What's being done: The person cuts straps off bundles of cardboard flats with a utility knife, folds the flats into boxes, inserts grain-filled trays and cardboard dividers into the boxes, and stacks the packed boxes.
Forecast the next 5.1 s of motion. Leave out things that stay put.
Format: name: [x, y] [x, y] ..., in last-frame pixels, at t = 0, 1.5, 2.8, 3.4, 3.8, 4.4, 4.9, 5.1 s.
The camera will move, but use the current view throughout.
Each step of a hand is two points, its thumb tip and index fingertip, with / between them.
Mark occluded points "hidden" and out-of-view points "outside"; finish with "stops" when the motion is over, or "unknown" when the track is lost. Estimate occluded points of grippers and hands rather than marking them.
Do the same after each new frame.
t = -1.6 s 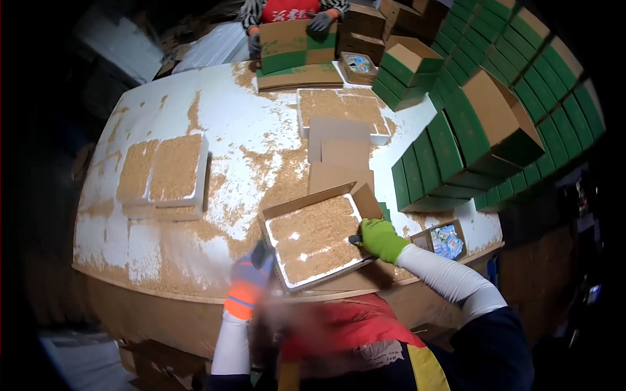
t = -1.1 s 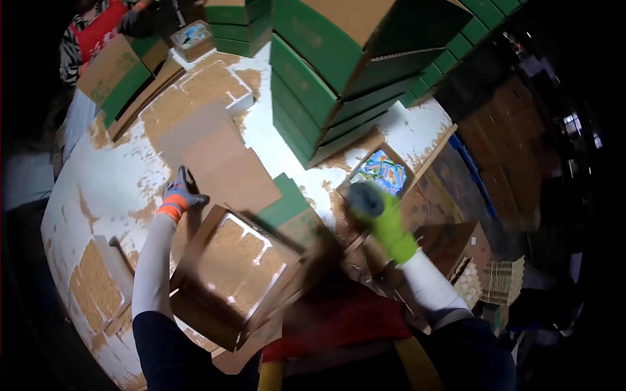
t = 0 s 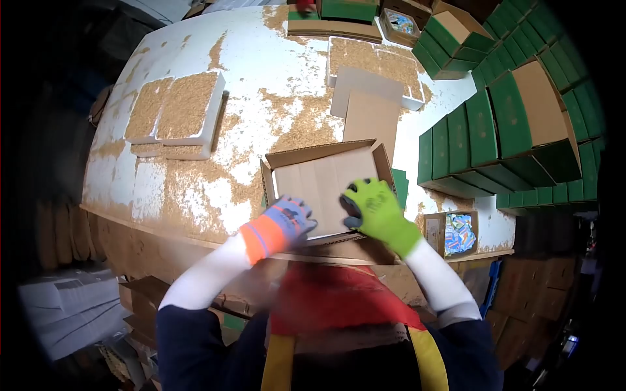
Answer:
green and brown cardboard box: [328, 195] [558, 116] hidden hidden hidden hidden [556, 106] [556, 106]
stack of grey-brown divider sheets: hidden hidden [175, 315] [175, 315] [175, 314] [110, 320] [62, 210] [127, 187]
left hand: [310, 234]/[308, 226] [561, 99]/[520, 84] [171, 344]/[168, 341] [165, 324]/[171, 323] [178, 319]/[186, 332] [121, 328]/[118, 332] [67, 235]/[72, 224] [125, 188]/[134, 177]
right hand: [354, 214]/[352, 193] [542, 163]/[546, 160] [141, 310]/[126, 299] [134, 309]/[136, 308] [137, 279]/[139, 277] [122, 276]/[123, 273] [125, 280]/[123, 271] [146, 282]/[143, 268]

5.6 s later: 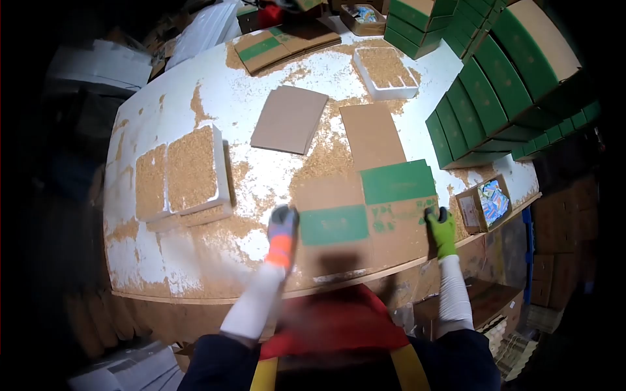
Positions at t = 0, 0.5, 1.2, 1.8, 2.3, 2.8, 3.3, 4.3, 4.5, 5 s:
green and brown cardboard box: [364, 217] [316, 223] [299, 208] [268, 234] [300, 232] [306, 222] [319, 225] [305, 234] [314, 232] [316, 227]
white grain-filled tray: [196, 169] [196, 169] [196, 169] [196, 169] [196, 169] [196, 169] [196, 169] [190, 166] [230, 180] [309, 235]
stack of green and brown box flats: [364, 220] [317, 226] [356, 194] stops
left hand: [294, 211]/[285, 208] [275, 269]/[253, 252] [260, 210]/[241, 166] [291, 275]/[282, 272] [284, 246]/[287, 224] [275, 222]/[268, 201] [279, 232]/[252, 230] [263, 260]/[247, 250] [260, 250]/[250, 241] [257, 240]/[260, 236]
right hand: [425, 216]/[443, 206] [376, 228]/[400, 210] [337, 189]/[335, 169] [265, 164]/[259, 149] [263, 182]/[244, 161] [332, 234]/[315, 202] [356, 173]/[361, 174] [202, 156]/[213, 152] [242, 152]/[254, 149] [305, 214]/[306, 189]

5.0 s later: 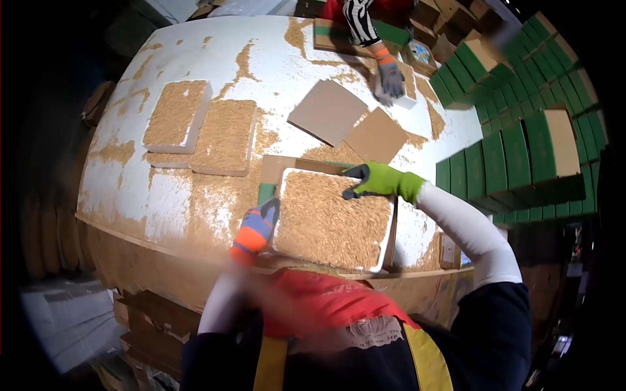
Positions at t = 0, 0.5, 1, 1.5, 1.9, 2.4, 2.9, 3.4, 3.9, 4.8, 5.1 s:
green and brown cardboard box: [331, 215] [327, 222] [327, 222] [327, 222] [333, 226] [318, 216] [486, 100] [586, 161] [578, 156] [569, 136] [569, 136]
green and brown cardboard box: [337, 208] [337, 208] [337, 208] [337, 208] [337, 208] [337, 208] [337, 208] [337, 208] [337, 208] [314, 182] [326, 177]
white grain-filled tray: [333, 219] [329, 222] [366, 217] [366, 217] hidden hidden hidden hidden hidden hidden hidden
cardboard divider sheet: [376, 137] [376, 137] [387, 140] [401, 111] [335, 226] [322, 216] hidden hidden hidden hidden hidden
left hand: [276, 209]/[276, 206] [323, 152]/[310, 138] [381, 147]/[372, 111] [385, 109]/[396, 100] [335, 252]/[349, 239] [294, 224]/[276, 193] [470, 133]/[469, 132] [583, 151]/[563, 134] [562, 143]/[544, 130] [272, 186]/[269, 153] [326, 211]/[335, 177]
right hand: [344, 199]/[343, 178] [342, 206]/[335, 190] [479, 251]/[485, 248] [471, 242]/[474, 236] [402, 221]/[406, 207] [349, 224]/[368, 206] [564, 213]/[577, 212] [564, 198]/[565, 189] [562, 204]/[563, 201] [373, 203]/[375, 182] [375, 165]/[369, 147]

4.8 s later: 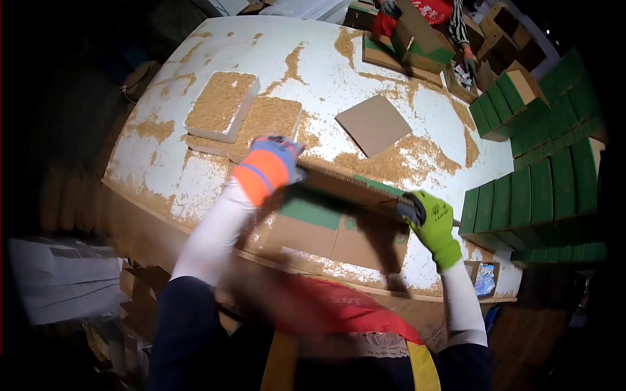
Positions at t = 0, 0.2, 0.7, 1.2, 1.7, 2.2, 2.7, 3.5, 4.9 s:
green and brown cardboard box: [347, 191] [361, 189] [357, 214] [356, 206] [364, 220] [359, 220] [347, 221] [356, 231] [315, 225]
white grain-filled tray: [222, 105] [222, 105] [222, 105] [222, 105] [222, 105] [222, 105] [225, 109] [324, 139] [320, 219]
left hand: [309, 186]/[311, 154] [357, 219]/[371, 188] [341, 235]/[348, 217] [348, 217]/[347, 193] [346, 216]/[313, 195] [309, 233]/[293, 211] [309, 234]/[295, 209] [312, 220]/[299, 202] [351, 128]/[340, 109]
right hand: [402, 219]/[407, 199] [409, 182]/[406, 164] [352, 172]/[350, 143] [381, 225]/[376, 195] [418, 194]/[409, 204] [394, 178]/[395, 160] [247, 83]/[256, 83] [367, 135]/[372, 126] [478, 275]/[486, 274]

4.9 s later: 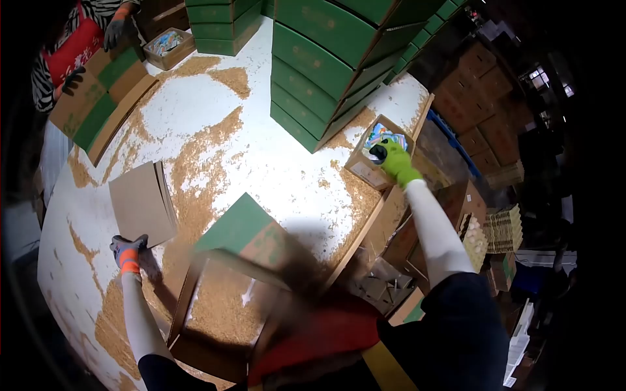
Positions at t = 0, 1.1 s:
green and brown cardboard box: [230, 315] [232, 287]
cardboard divider sheet: [139, 203] [216, 327]
left hand: [143, 239]/[123, 239] [248, 347]/[245, 334]
right hand: [376, 155]/[382, 142] [257, 317]/[231, 309]

